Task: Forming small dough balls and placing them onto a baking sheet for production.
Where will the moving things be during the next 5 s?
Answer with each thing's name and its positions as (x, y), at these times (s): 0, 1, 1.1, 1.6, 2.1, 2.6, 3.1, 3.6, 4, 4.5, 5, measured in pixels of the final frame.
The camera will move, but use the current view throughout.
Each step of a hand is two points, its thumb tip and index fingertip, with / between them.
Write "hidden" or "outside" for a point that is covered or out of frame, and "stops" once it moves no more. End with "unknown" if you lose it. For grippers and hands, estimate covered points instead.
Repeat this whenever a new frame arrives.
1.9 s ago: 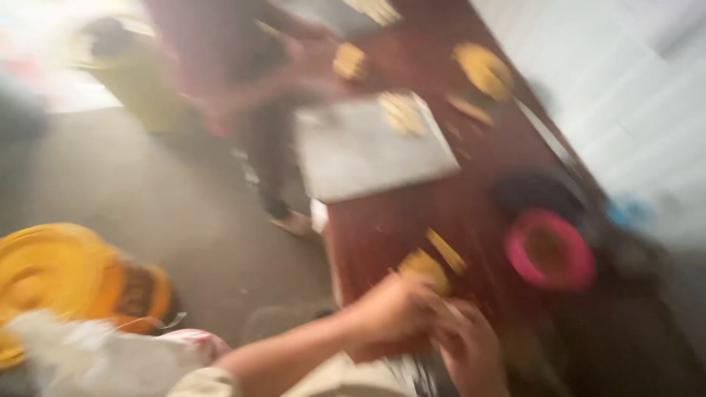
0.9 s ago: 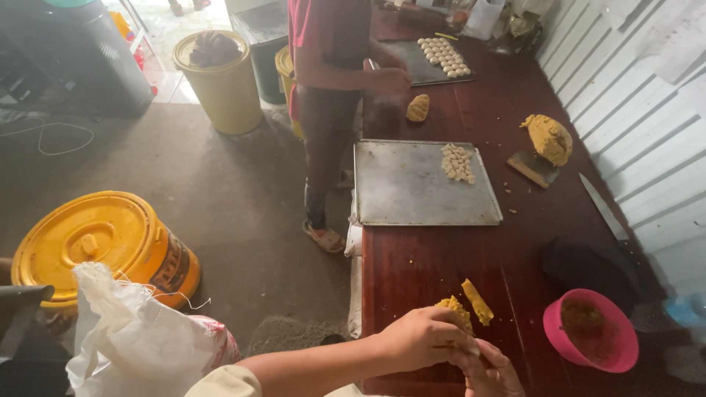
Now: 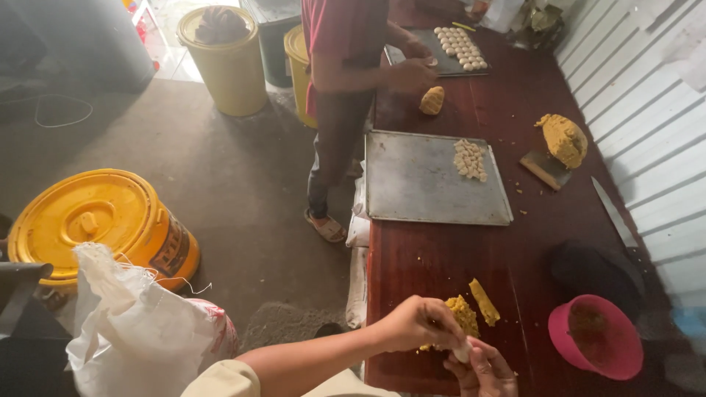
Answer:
small pale dough ball: (462, 353) (400, 272) (399, 270) (412, 268) outside outside outside outside stops
left hand: (456, 347)/(463, 344) (397, 276)/(405, 269) (388, 273)/(406, 260) (403, 288)/(416, 267) (428, 381)/(470, 352) outside/(445, 370) (439, 360)/(461, 337) (403, 256)/(419, 238) (427, 221)/(439, 211) (466, 160)/(469, 160) (427, 235)/(427, 231)
right hand: (476, 349)/(466, 344) (453, 323)/(459, 312) (455, 324)/(461, 315) (439, 341)/(447, 331) (439, 381)/(461, 375) outside outside (441, 326)/(467, 313) (445, 336)/(462, 325) (446, 343)/(468, 329) (442, 332)/(455, 320)

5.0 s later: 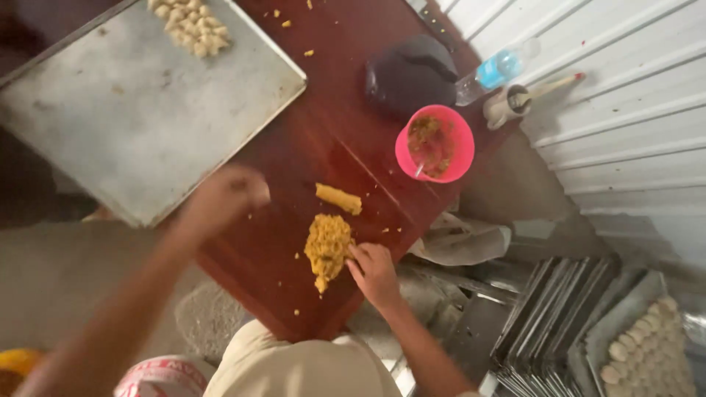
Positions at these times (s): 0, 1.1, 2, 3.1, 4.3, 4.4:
small pale dough ball: (260, 195) hidden (328, 297) (309, 318) hidden hidden
left hand: (263, 195)/(261, 186) (312, 243)/(301, 206) (314, 297)/(325, 280) (307, 325)/(314, 311) (341, 365)/(337, 351) (347, 370)/(346, 348)
right hand: (349, 263)/(351, 247) (405, 243)/(393, 259) (333, 310)/(344, 299) (321, 314)/(320, 303) (344, 347)/(334, 327) (343, 343)/(339, 314)

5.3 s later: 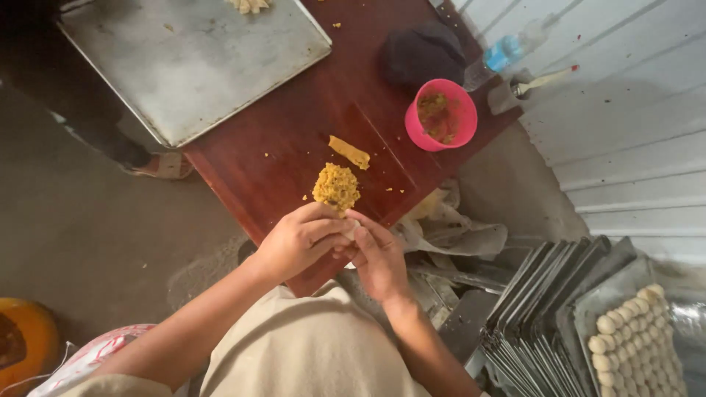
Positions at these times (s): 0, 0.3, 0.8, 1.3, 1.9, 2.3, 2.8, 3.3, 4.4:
small pale dough ball: (351, 229) (344, 242) (325, 263) (319, 245) (600, 308) (604, 295) hidden hidden hidden
left hand: (339, 243)/(349, 225) (338, 256)/(346, 243) (311, 258)/(299, 232) (320, 246)/(306, 204) (390, 272)/(390, 236) (373, 263)/(365, 233) (315, 253)/(307, 225) (245, 209)/(240, 191) (254, 100)/(251, 95)
right hand: (363, 230)/(348, 214) (353, 245)/(342, 229) (327, 277)/(318, 256) (320, 263)/(322, 242) (588, 305)/(605, 306) (592, 293)/(615, 291) (510, 278)/(512, 275) (354, 201)/(361, 186) (366, 187)/(366, 180)

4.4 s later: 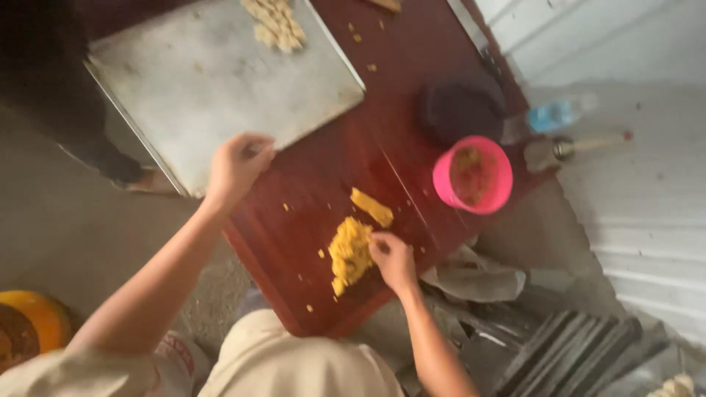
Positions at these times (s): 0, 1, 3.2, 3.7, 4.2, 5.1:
small pale dough ball: hidden (277, 264) (329, 270) (320, 296) (320, 291) (352, 302)
pinch of yellow filling: hidden (377, 243) hidden hidden hidden (350, 306)
left hand: (271, 150)/(269, 143) (285, 264)/(286, 251) (329, 270)/(325, 267) (319, 292)/(313, 291) (319, 286)/(317, 285) (342, 316)/(352, 295)

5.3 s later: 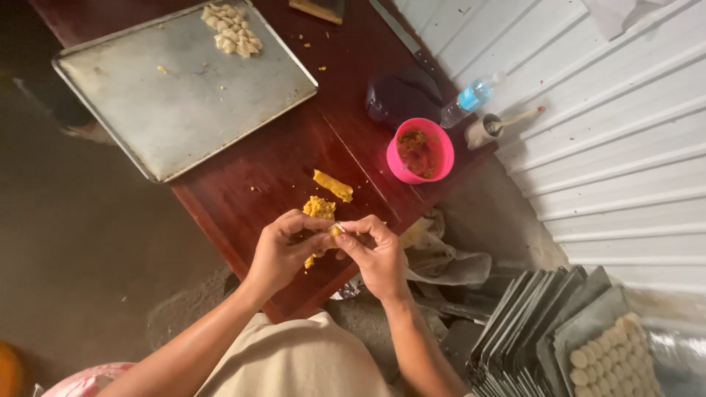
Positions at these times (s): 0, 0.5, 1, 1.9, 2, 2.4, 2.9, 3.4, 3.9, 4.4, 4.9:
small pale dough ball: (336, 228) (332, 247) (318, 259) (316, 260) (315, 260) (314, 261) (324, 250) (338, 246) (304, 252) (306, 258) (318, 260)
pinch of yellow filling: (335, 232) (327, 243) (319, 255) hidden hidden hidden hidden hidden hidden hidden hidden
left hand: (328, 240)/(332, 226) (325, 246)/(325, 238) (315, 271)/(321, 246) (323, 256)/(323, 246) (318, 258)/(317, 238) (310, 258)/(309, 251) (320, 250)/(317, 246) (330, 249)/(333, 242) (307, 255)/(290, 224) (308, 260)/(295, 228) (320, 263)/(309, 230)
right hand: (342, 236)/(343, 229) (338, 253)/(333, 242) (328, 249)/(318, 242) (332, 255)/(330, 244) (325, 259)/(320, 246) (320, 259)/(314, 245) (332, 254)/(323, 239) (352, 246)/(343, 235) (306, 263)/(305, 242) (305, 271)/(304, 251) (309, 267)/(323, 240)

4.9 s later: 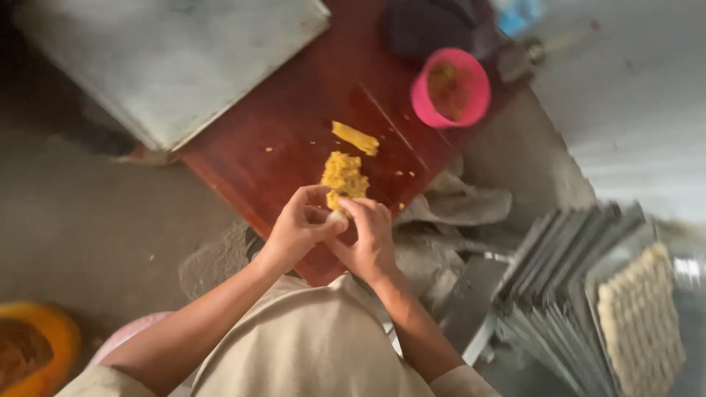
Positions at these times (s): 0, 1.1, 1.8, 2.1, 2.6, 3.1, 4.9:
small pale dough ball: (338, 221) (652, 208) (664, 224) (670, 231) (678, 242) (678, 242) hidden
left hand: (340, 224)/(327, 189) (377, 266)/(374, 254) (399, 251)/(397, 241) (356, 241)/(356, 229) (318, 202)/(318, 192) (319, 139)/(321, 128) (312, 187)/(306, 173)
right hand: (328, 228)/(341, 199) (639, 208)/(654, 200) (627, 237)/(641, 231) (642, 246)/(674, 246) (379, 215)/(388, 186) (383, 203)/(386, 179) unknown

